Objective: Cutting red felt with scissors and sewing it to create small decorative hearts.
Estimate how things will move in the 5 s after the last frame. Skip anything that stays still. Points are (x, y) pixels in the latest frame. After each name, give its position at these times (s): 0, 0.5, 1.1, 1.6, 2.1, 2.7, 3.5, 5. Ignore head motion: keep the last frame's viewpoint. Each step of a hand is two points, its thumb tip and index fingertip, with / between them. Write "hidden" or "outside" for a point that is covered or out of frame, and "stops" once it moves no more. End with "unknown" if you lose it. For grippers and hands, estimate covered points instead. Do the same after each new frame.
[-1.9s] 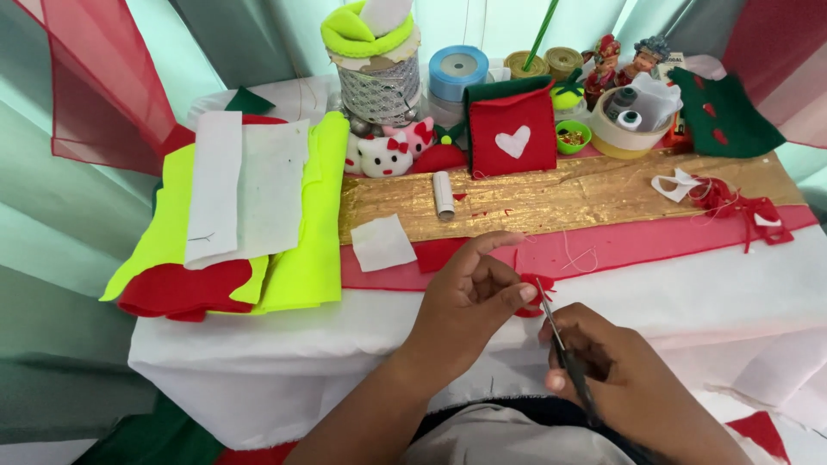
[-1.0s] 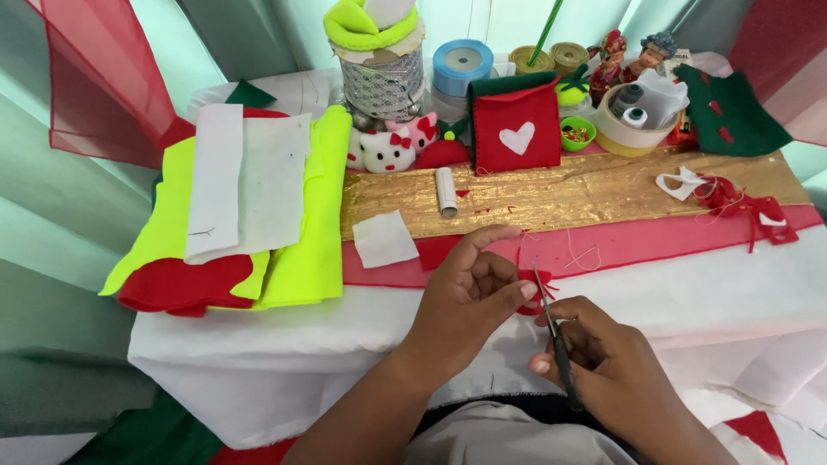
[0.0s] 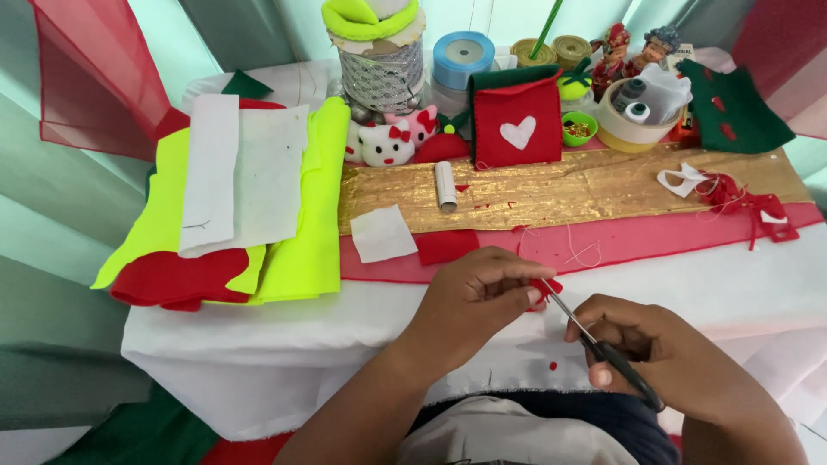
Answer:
black-handled scissors: (593, 341) (593, 347) (589, 346) (604, 338) (595, 265) (608, 266) (615, 274) (612, 268)
left hand: (538, 292)/(553, 272) (537, 303)/(558, 282) (541, 306)/(557, 280) (529, 291)/(540, 254) (538, 296)/(549, 262) (533, 284)/(539, 257) (536, 283)/(537, 272) (546, 283)/(545, 287)
right hand: (582, 368)/(571, 347) (581, 373)/(569, 349) (578, 371)/(567, 350) (587, 374)/(578, 342) (549, 297)/(574, 265) (565, 291)/(594, 267) (565, 301)/(586, 268) (560, 285)/(588, 259)

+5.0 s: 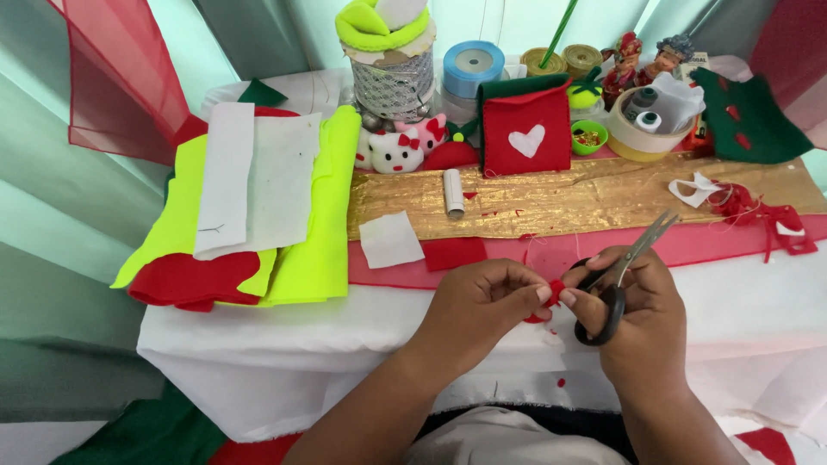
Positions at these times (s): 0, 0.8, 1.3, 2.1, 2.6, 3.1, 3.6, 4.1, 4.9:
black-handled scissors: (616, 278) (576, 313) (547, 311) (548, 312) (559, 312) (616, 285) (625, 281) stops
small red felt heart: (553, 292) (531, 274) (530, 268) (531, 269) (531, 272) (550, 290) (554, 296) (552, 293) (559, 295)
left hand: (549, 291)/(549, 295) (529, 280)/(527, 270) (526, 276)/(530, 272) (529, 278)/(531, 272) (530, 279)/(531, 272) (547, 304)/(536, 276) (542, 292)/(548, 271) (541, 290)/(537, 262) (550, 291)/(551, 286)
right hand: (564, 294)/(593, 268) (536, 340)/(567, 301) (511, 343)/(540, 296) (512, 341)/(539, 297) (526, 342)/(543, 299) (557, 306)/(580, 270) (570, 304)/(595, 277) (571, 291)/(598, 268) (574, 293)/(596, 270)

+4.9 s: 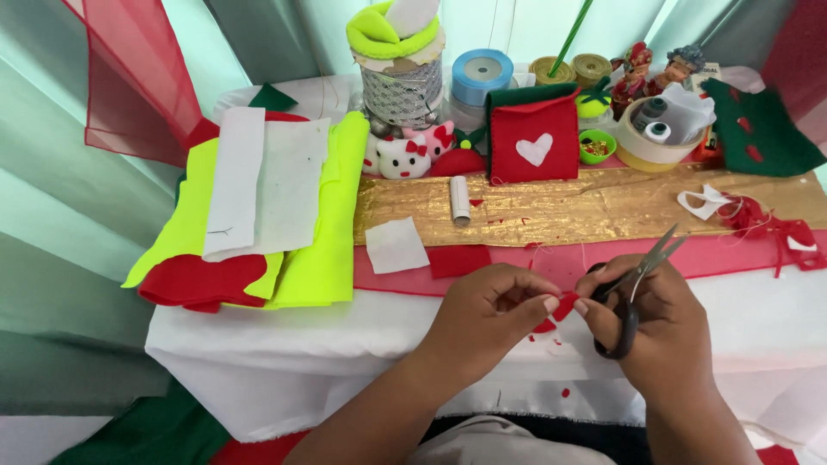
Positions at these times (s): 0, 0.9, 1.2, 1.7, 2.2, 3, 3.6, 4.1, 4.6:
black-handled scissors: (631, 288) (565, 134) (562, 124) (614, 98) (556, 128) (563, 277) (601, 339) (567, 325) (559, 319)
small red felt heart: (563, 305) (534, 151) (535, 150) (534, 153) (533, 154) (530, 264) (540, 282) (545, 271) (531, 268)
left hand: (555, 301)/(556, 296) (551, 312)/(562, 303) (553, 314)/(562, 303) (552, 313)/(558, 303) (544, 304)/(555, 293) (517, 274)/(530, 262) (547, 287)/(557, 280) (542, 273)/(541, 259) (536, 273)/(517, 237)
right hand: (579, 304)/(601, 281) (549, 148)/(554, 129) (549, 143)/(558, 128) (587, 125)/(608, 101) (544, 143)/(554, 139) (523, 297)/(542, 272) (558, 367)/(574, 329) (523, 345)/(550, 310) (515, 349)/(548, 309)

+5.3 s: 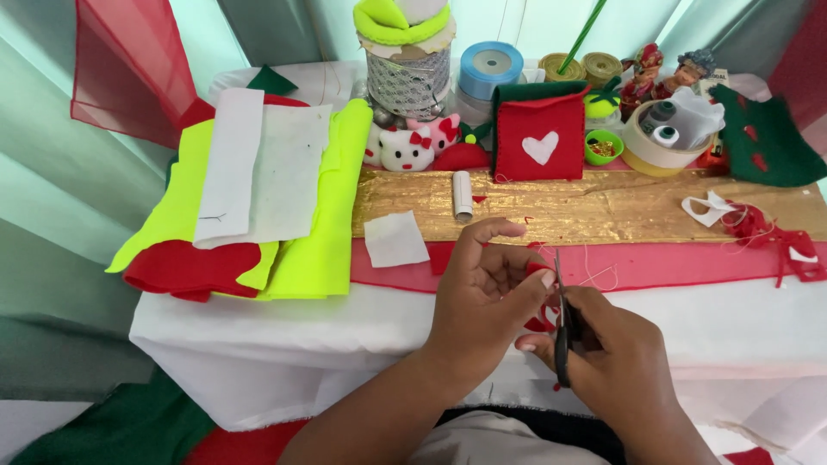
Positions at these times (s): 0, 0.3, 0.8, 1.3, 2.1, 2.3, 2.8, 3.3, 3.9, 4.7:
black-handled scissors: (562, 319) (558, 317) (557, 317) (555, 314) (623, 281) (625, 287) (566, 313) stops
small red felt heart: (539, 271) (537, 266) (531, 264) (523, 262) (518, 270) (521, 269) (535, 280) stops
left hand: (546, 279)/(523, 239) (539, 274)/(517, 231) (534, 272)/(510, 227) (525, 270)/(499, 214) (510, 281)/(526, 247) (514, 278)/(527, 258) (529, 281)/(528, 295) stops
right hand: (519, 346)/(556, 307) (517, 347)/(557, 309) (518, 348)/(557, 314) (517, 351)/(549, 306) (569, 301)/(605, 242) (581, 307)/(604, 265) (554, 355)/(552, 326) (551, 354)/(550, 328) (543, 349)/(545, 321) (547, 356)/(550, 329)

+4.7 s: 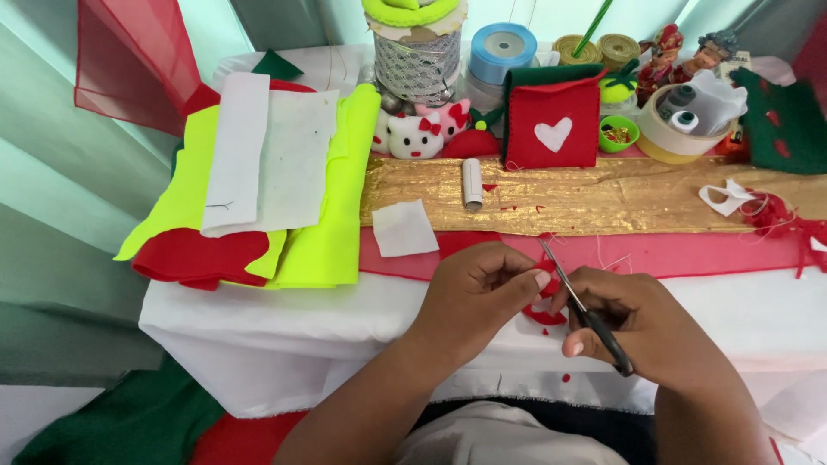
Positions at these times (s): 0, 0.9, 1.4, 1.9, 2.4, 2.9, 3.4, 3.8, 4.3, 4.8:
black-handled scissors: (581, 309) (594, 297) (678, 247) (637, 249) (654, 248) (643, 244) (624, 252) (661, 254) stops
small red felt heart: (548, 275) (540, 267) (546, 268) (538, 262) (541, 267) (547, 269) (555, 270) (595, 232) (556, 135) (556, 134)
left hand: (544, 276)/(540, 288) (538, 272)/(534, 283) (534, 268)/(540, 270) (530, 262)/(525, 273) (534, 268)/(529, 272) (536, 269)/(537, 247) (541, 273)/(542, 257) (550, 286)/(555, 254) (547, 281)/(556, 270) (549, 281)/(557, 269)
right hand: (558, 346)/(560, 319) (562, 321)/(566, 296) (663, 274)/(692, 197) (634, 279)/(645, 229) (637, 268)/(651, 229) (635, 271)/(644, 226) (616, 279)/(613, 268) (619, 226)/(595, 228) (578, 117)/(571, 125) (570, 118)/(577, 119)

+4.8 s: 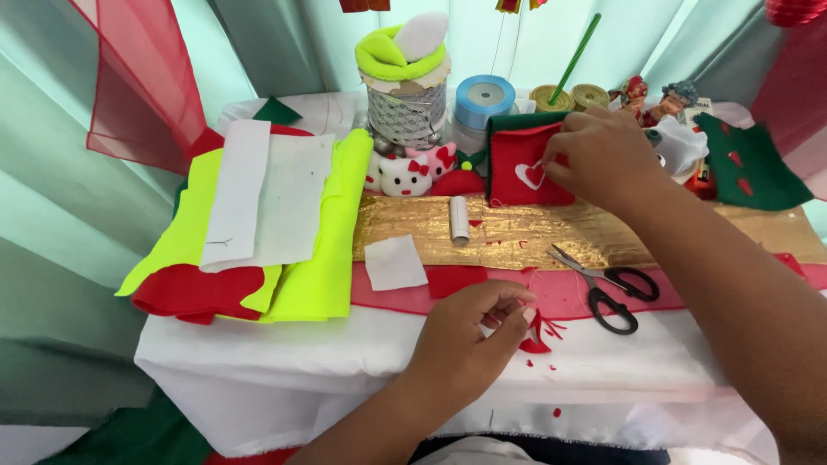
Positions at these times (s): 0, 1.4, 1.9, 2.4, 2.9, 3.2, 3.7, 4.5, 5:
small red felt heart: (534, 174) (543, 179) (537, 175) (543, 215) (552, 283) (519, 297) (518, 296) (517, 300) (519, 303)
red felt pouch with white heart: (530, 167) (530, 167) (530, 167) (536, 173) (495, 254) (503, 259) (508, 267) (505, 271) (514, 274)
left hand: (525, 314)/(533, 302) (524, 296)/(533, 288) (521, 305)/(530, 296) (504, 298)/(506, 271) (496, 284)/(490, 263) (501, 290)/(502, 274) (506, 296)/(514, 299) (512, 298)/(502, 275) (518, 302)/(510, 278)
right hand: (545, 160)/(553, 161) (548, 182)/(549, 160) (544, 170)/(543, 171) (559, 142)/(561, 134) (567, 272)/(580, 270) (535, 298)/(536, 288) (535, 291)/(557, 267) (538, 301)/(575, 235) (539, 297)/(576, 242)

